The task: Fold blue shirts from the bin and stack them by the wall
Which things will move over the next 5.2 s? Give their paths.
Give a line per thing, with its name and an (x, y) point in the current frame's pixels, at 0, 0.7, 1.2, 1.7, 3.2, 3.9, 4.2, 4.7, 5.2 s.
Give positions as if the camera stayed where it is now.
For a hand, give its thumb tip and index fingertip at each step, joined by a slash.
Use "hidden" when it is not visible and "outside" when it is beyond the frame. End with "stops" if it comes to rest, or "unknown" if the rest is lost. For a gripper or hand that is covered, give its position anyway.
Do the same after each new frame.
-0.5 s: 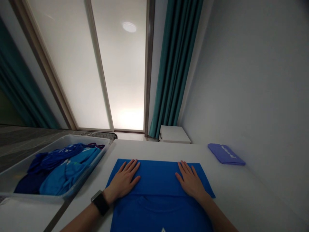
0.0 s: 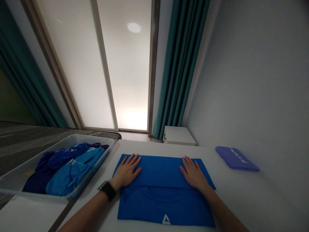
blue marathon T-shirt: (164, 188) (161, 178) (162, 179) (163, 178) (163, 179) (163, 193) stops
right hand: (180, 167)/(183, 158) (185, 159)/(189, 153) (181, 159)/(186, 152) (173, 161)/(177, 153) (192, 208)/(188, 207) (184, 218)/(183, 197) (180, 225)/(180, 198) (177, 217)/(178, 193) (180, 225)/(175, 205)

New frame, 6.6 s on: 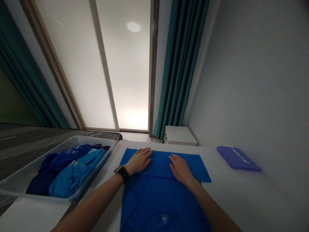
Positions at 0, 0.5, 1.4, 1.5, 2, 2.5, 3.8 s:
blue marathon T-shirt: (164, 191) (164, 191) (164, 183) (164, 183) (164, 182) (166, 191) (165, 209)
left hand: (151, 159)/(154, 152) (139, 161)/(143, 161) (131, 152)/(133, 151) (131, 152)/(131, 152) (129, 148)/(128, 149) (123, 152)/(121, 153) (110, 212)/(118, 206)
right hand: (171, 164)/(168, 158) (179, 165)/(174, 166) (192, 157)/(189, 156) (193, 158)/(191, 157) (195, 152)/(195, 152) (209, 162)/(208, 163) (226, 225)/(220, 219)

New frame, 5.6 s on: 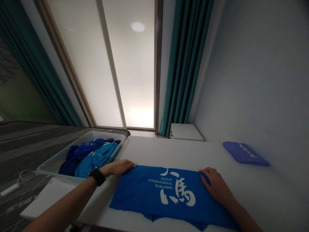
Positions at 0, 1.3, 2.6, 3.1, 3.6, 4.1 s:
blue marathon T-shirt: (169, 194) (171, 148) (172, 175) (172, 175) (173, 178) (174, 198)
right hand: (202, 176)/(198, 173) (198, 143)/(196, 143) (197, 167)/(195, 162) (191, 160)/(189, 160) (212, 203)/(210, 202) (215, 201)/(208, 201)

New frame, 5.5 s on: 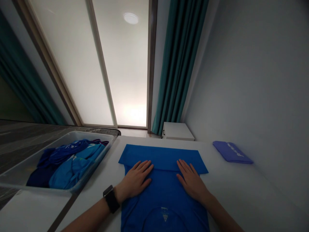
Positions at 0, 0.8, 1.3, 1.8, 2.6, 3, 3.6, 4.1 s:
blue marathon T-shirt: (164, 188) (163, 191) (165, 193) (164, 187) (162, 159) stops
left hand: (150, 178)/(154, 164) (150, 183)/(156, 170) (137, 216)/(137, 217) (136, 228)/(135, 231) (148, 138)/(148, 140) (150, 135)/(151, 137) (137, 147)/(137, 147) (132, 159)/(134, 157)
right hand: (177, 175)/(176, 163) (204, 221)/(198, 219) outside/(191, 223) (200, 226)/(195, 225) (175, 141)/(174, 144) (175, 139)/(174, 141) (184, 150)/(183, 147) (192, 163)/(189, 158)

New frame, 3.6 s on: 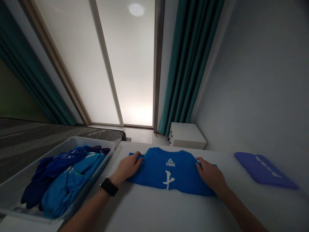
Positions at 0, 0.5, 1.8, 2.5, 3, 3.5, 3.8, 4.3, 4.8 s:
blue marathon T-shirt: (170, 171) (171, 173) (170, 173) (170, 174) (171, 173) (172, 179) (170, 174) stops
left hand: (141, 158)/(141, 156) (135, 174)/(138, 171) (148, 154)/(150, 150) (149, 154)/(150, 152) (148, 155)/(152, 154) (145, 163)/(143, 165) (146, 155)/(148, 153) (146, 152)/(147, 155) (155, 157)/(157, 155)
right hand: (198, 163)/(197, 159) (210, 183)/(204, 173) (195, 162)/(190, 153) (195, 161)/(191, 154) (197, 163)/(191, 160) (207, 178)/(206, 178) (197, 161)/(193, 156) (196, 159)/(193, 158) (184, 161)/(182, 154)

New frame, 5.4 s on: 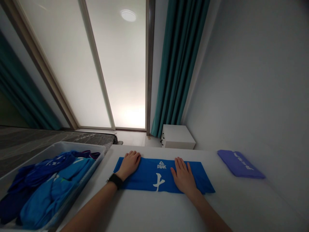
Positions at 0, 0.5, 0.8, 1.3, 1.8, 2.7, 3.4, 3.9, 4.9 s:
blue marathon T-shirt: (161, 176) (162, 176) (161, 177) (166, 183) (165, 184) (167, 192) (170, 200) (163, 196) (164, 198)
left hand: (141, 157)/(141, 159) (137, 158)/(138, 156) (138, 170)/(141, 158) (145, 186)/(152, 171) (152, 206)/(168, 190) outside/(179, 199) (170, 224)/(175, 200) outside/(172, 216) (146, 165)/(150, 164)
right hand: (172, 168)/(174, 159) (178, 168)/(180, 159) (178, 167)/(180, 158) (183, 163)/(185, 154) (174, 173)/(181, 163) (168, 167)/(169, 157) unknown

